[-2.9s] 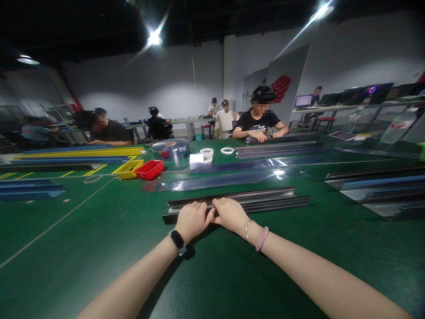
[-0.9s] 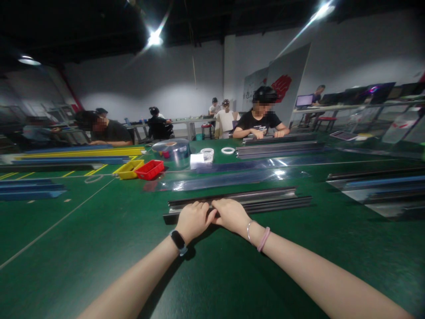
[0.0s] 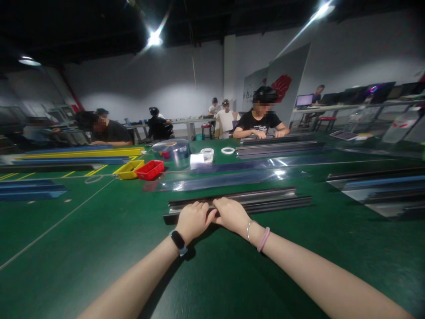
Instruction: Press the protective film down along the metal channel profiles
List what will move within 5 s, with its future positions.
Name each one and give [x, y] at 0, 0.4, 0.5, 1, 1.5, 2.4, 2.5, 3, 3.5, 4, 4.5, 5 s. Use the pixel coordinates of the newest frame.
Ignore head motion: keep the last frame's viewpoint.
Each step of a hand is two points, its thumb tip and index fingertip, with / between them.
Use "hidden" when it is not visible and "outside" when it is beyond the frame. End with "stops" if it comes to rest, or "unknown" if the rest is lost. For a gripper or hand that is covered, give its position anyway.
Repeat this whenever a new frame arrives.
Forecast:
left hand: [214, 212]/[207, 213] [214, 211]/[209, 210] [214, 211]/[209, 209] [215, 212]/[210, 209] [214, 212]/[211, 207] stops

